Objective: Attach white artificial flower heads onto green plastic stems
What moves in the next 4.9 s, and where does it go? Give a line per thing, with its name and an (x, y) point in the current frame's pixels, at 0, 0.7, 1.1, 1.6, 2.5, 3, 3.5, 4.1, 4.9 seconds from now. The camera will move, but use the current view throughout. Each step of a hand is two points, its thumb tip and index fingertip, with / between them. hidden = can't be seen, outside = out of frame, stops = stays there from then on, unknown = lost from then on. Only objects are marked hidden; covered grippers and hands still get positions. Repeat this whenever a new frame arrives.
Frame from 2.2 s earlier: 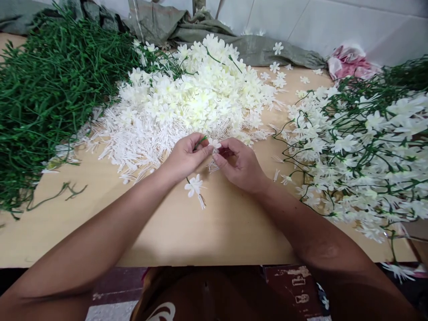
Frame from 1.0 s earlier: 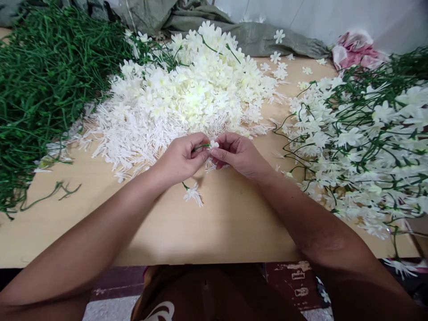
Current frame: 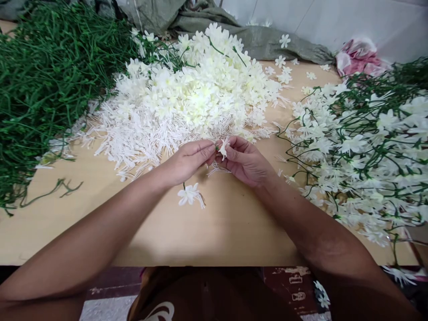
white flower head: (223, 148) (224, 149) (224, 149) (219, 156) (219, 157) (223, 155) (218, 151) (223, 150) (218, 153)
left hand: (221, 146)/(206, 163) (223, 149)/(206, 165) (223, 149)/(207, 165) (216, 151)/(201, 165) (218, 159)/(201, 168) (221, 159)/(204, 168) (216, 153)/(202, 165) (218, 147)/(205, 164) (222, 150)/(215, 168)
right hand: (225, 150)/(228, 147) (223, 153)/(229, 147) (222, 153)/(228, 146) (217, 160)/(223, 159) (220, 162)/(224, 164) (221, 159)/(226, 159) (213, 155)/(219, 161) (222, 152)/(229, 158) (218, 152)/(223, 160)

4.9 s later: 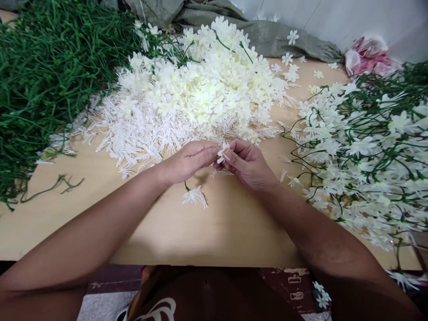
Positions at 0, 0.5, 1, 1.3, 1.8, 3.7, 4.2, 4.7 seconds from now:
left hand: (228, 149)/(219, 167) (226, 152)/(221, 173) (229, 155)/(218, 174) (234, 147)/(213, 164) (229, 147)/(219, 160) (199, 126)/(202, 146) (207, 154)/(201, 166) (197, 148)/(200, 156)

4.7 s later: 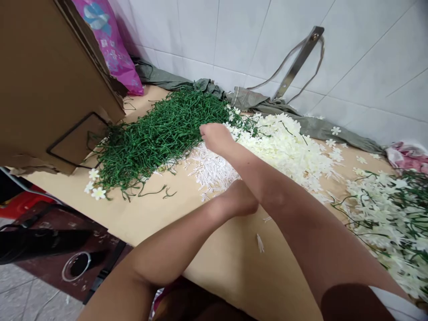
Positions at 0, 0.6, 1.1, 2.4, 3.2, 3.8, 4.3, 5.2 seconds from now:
green forked plastic stem: hidden (275, 177) (243, 168) (257, 173) (256, 173) (256, 175) stops
white plastic stamen piece: (260, 243) (260, 243) hidden (285, 176) (283, 179) (279, 178) (281, 178) (287, 178)
left hand: (268, 194)/(266, 200) (276, 165)/(273, 168) (258, 153)/(259, 156) (260, 173)/(263, 168) (265, 173)/(258, 175) (265, 175)/(262, 176) (270, 176)/(270, 174) (269, 178)/(267, 179)
right hand: (208, 137)/(203, 139) (275, 173)/(278, 181) (266, 225)/(262, 228) (284, 173)/(275, 174) (279, 175)/(274, 179) (278, 175)/(273, 179) (275, 175)/(278, 175) (271, 184)/(276, 172)

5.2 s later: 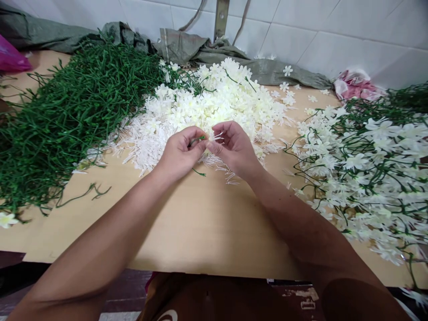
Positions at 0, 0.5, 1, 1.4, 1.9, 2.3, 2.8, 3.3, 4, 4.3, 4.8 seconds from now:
green forked plastic stem: (195, 144) (196, 145) (193, 161) (196, 163) (200, 165) (205, 164) (208, 165) (207, 164) (206, 162) (202, 151) (196, 147)
left hand: (208, 143)/(206, 144) (211, 145)/(206, 146) (211, 137)/(202, 153) (216, 136)/(202, 155) (217, 138)/(203, 154) (213, 135)/(204, 153) (209, 139)/(204, 154) (211, 140)/(207, 154) (215, 135)/(207, 151) (213, 135)/(212, 150) (208, 142)/(208, 145)
right hand: (202, 149)/(213, 133) (209, 140)/(216, 152) (215, 133)/(222, 149) (212, 136)/(225, 152) (210, 141)/(220, 156) (212, 139)/(221, 153) (210, 140)/(224, 153) (212, 139)/(216, 153) (215, 130)/(219, 147) (215, 132)/(222, 141) (226, 148)/(220, 148)

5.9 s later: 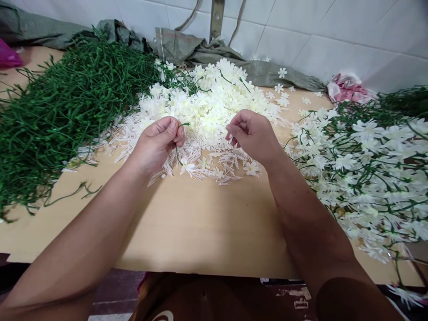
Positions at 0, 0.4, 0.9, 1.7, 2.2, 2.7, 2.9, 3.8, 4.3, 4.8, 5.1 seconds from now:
green forked plastic stem: (177, 143) (196, 146) (203, 147) (181, 136) (185, 138) (191, 143) (191, 141) (190, 143) (193, 140) stops
white flower head: (187, 167) hidden hidden (172, 171) (172, 174) (178, 180) (180, 180) (185, 183) (184, 183) (188, 172) (189, 172)
white plastic stamen piece: (229, 135) (220, 136) (218, 135) (204, 138) (204, 142) (208, 144) (205, 141) (205, 141) (213, 133) stops
left hand: (186, 119)/(176, 135) (200, 149)/(205, 143) (198, 148)/(202, 145) (204, 137)/(196, 138) (208, 142)/(197, 142) (210, 143)/(200, 145) (207, 142)/(200, 147) (204, 139)/(201, 148) (203, 138)/(202, 149) (197, 131)/(191, 147) (194, 134)/(192, 148)
right hand: (226, 126)/(231, 133) (217, 136)/(222, 136) (218, 137)/(221, 137) (213, 136)/(212, 141) (211, 139)/(211, 145) (191, 153)/(201, 143) (199, 144)/(207, 151) (200, 138)/(209, 152) (207, 135)/(215, 147) (205, 135)/(214, 149) (208, 136)/(218, 149)

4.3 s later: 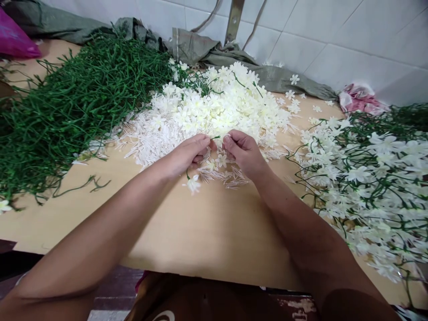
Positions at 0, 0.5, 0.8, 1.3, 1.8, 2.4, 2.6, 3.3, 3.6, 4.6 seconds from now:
green forked plastic stem: (206, 141) (203, 140) (204, 141) (208, 142) (206, 144) (203, 149) (203, 150) (206, 144) (205, 144) (207, 148)
white flower head: (193, 184) (199, 173) (198, 173) (199, 181) (192, 180) (187, 182) (187, 182) (199, 174) (197, 176) (194, 179)
white plastic stamen piece: (226, 136) (226, 136) (224, 137) (223, 139) (220, 142) (217, 146) (214, 149) (222, 142) stops
left hand: (215, 140)/(213, 150) (210, 132)/(203, 148) (207, 135)/(203, 149) (212, 141)/(212, 148) (213, 146)/(212, 145) (212, 150)/(210, 150) (212, 153)/(209, 153) (211, 145)/(214, 146) (212, 143)/(213, 143) (215, 148)/(211, 148)
right hand: (221, 137)/(226, 150) (220, 137)/(226, 151) (221, 138)/(230, 152) (221, 139)/(230, 152) (219, 141)/(228, 153) (215, 149)/(221, 158) (212, 152)/(222, 161) (217, 141)/(221, 154) (216, 142)/(219, 153) (210, 148)/(218, 159)

